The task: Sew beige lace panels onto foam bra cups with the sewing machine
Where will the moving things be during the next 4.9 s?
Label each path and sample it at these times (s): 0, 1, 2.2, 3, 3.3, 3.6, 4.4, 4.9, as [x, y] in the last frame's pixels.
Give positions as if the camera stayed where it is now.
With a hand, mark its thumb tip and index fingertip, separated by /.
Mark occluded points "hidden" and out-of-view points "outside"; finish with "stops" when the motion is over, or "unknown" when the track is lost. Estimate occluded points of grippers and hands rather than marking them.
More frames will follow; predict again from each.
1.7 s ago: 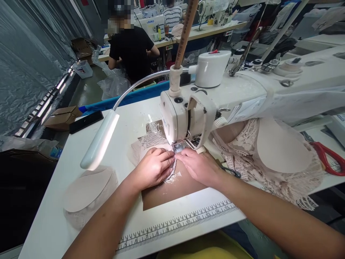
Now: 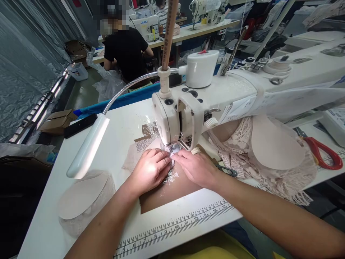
beige lace foam bra cup: [144, 158] [143, 154] [130, 150] stops
beige lace foam bra cup: [86, 200] [86, 200] [76, 218] [171, 190] [174, 190] [173, 188] [175, 190] [170, 184]
left hand: [171, 166]/[173, 160] [168, 163]/[173, 157] [83, 191]/[77, 192] [159, 164]/[160, 161] [162, 162]/[161, 161] [159, 158]/[160, 159] [170, 171]/[172, 158] [166, 168]/[172, 154]

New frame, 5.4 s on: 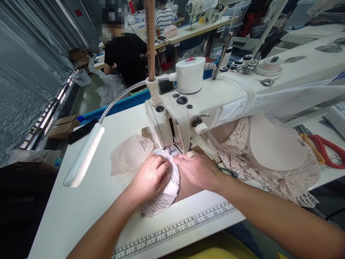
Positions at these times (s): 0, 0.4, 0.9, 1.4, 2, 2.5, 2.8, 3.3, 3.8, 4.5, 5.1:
beige lace foam bra cup: [161, 183] [161, 183] [161, 183] [159, 183] [160, 184] [160, 183] [160, 183] [160, 182] [158, 180] [155, 177] [156, 176]
left hand: [168, 172]/[173, 166] [168, 173]/[172, 166] [170, 167]/[169, 166] [165, 161]/[166, 166] [166, 164]/[168, 162] [166, 162]/[167, 166] [166, 162]/[167, 166] [168, 169]/[172, 167] [166, 172]/[170, 170] stops

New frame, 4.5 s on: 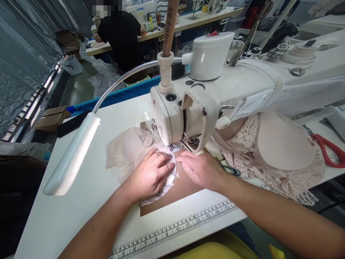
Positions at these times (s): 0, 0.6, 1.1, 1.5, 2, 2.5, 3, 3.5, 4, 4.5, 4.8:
beige lace foam bra cup: [156, 175] [156, 174] [156, 174] [156, 174] [156, 173] [157, 171] [155, 167] [153, 164] [152, 162] stops
left hand: [165, 172]/[176, 166] [166, 171]/[175, 160] [167, 169]/[172, 157] [164, 167]/[173, 159] [163, 167]/[173, 156] [164, 164]/[173, 156] [165, 162]/[172, 153] [166, 168]/[170, 156] [164, 170]/[173, 162] [167, 169]/[173, 157] [168, 167]/[172, 155]
right hand: [187, 162]/[177, 162] [182, 162]/[175, 161] [181, 169]/[174, 169] [181, 167]/[175, 168] [182, 161]/[175, 159] [182, 159]/[175, 158] [182, 161]/[174, 160] [184, 159]/[175, 157] [182, 163]/[173, 161] stops

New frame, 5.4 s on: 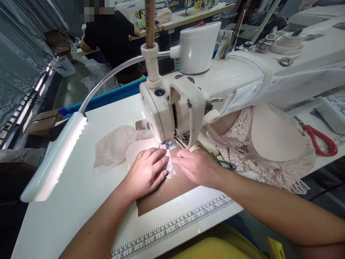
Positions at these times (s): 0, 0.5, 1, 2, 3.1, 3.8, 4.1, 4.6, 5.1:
beige lace foam bra cup: [147, 158] [148, 157] [147, 157] [147, 156] [141, 147] [155, 163] [155, 164] [154, 162] [153, 160]
left hand: [166, 170]/[171, 158] [165, 165]/[163, 171] [166, 172]/[172, 167] [166, 168]/[172, 159] [160, 157]/[168, 150] [164, 168]/[166, 165] [168, 166]/[172, 159] [168, 166]/[171, 156] [170, 167]/[171, 154]
right hand: [182, 162]/[175, 164] [182, 169]/[177, 171] [182, 169]/[179, 172] [182, 169]/[180, 172] [181, 156]/[170, 152] [184, 155]/[175, 155] [182, 158]/[173, 159] [181, 162]/[175, 162] [182, 167]/[175, 166]

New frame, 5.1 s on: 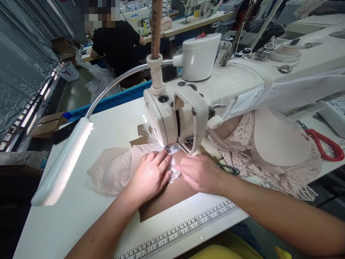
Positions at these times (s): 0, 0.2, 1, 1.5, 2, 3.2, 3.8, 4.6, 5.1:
beige lace foam bra cup: [154, 164] [152, 162] [150, 160] [148, 157] [140, 152] [156, 202] [159, 211] [165, 218] [168, 222]
small dark thread snips: [229, 169] [229, 169] [229, 169] [229, 169] [229, 169] [222, 163] [174, 175] [173, 179] [173, 180]
left hand: [171, 171]/[172, 158] [170, 169]/[172, 160] [168, 171]/[171, 159] [162, 166]/[169, 161] [159, 162]/[163, 151] [154, 178]/[152, 175] [161, 180]/[162, 180] [169, 188]/[167, 188] [171, 190]/[162, 196]
right hand: [184, 171]/[176, 170] [184, 170]/[176, 169] [183, 172]/[177, 172] [184, 170]/[174, 167] [181, 165]/[171, 161] [230, 165]/[216, 157] [173, 178]/[162, 170] [169, 183]/[164, 180] [170, 185]/[166, 180]

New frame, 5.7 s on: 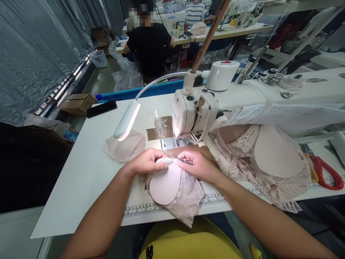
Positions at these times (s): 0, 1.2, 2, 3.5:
beige lace foam bra cup: [125, 146] [125, 146] [125, 146] [143, 175]
beige lace foam bra cup: [174, 188] [174, 190] [180, 191] [204, 192]
small dark thread snips: [184, 160] [181, 163] [185, 164] [190, 172]
left hand: [170, 167]/[167, 166] [174, 169]/[174, 169] [170, 173]/[169, 170] [150, 150]/[148, 151]
right hand: [178, 163]/[177, 165] [176, 165]/[173, 160] [178, 167]/[177, 170] [195, 172]/[195, 177]

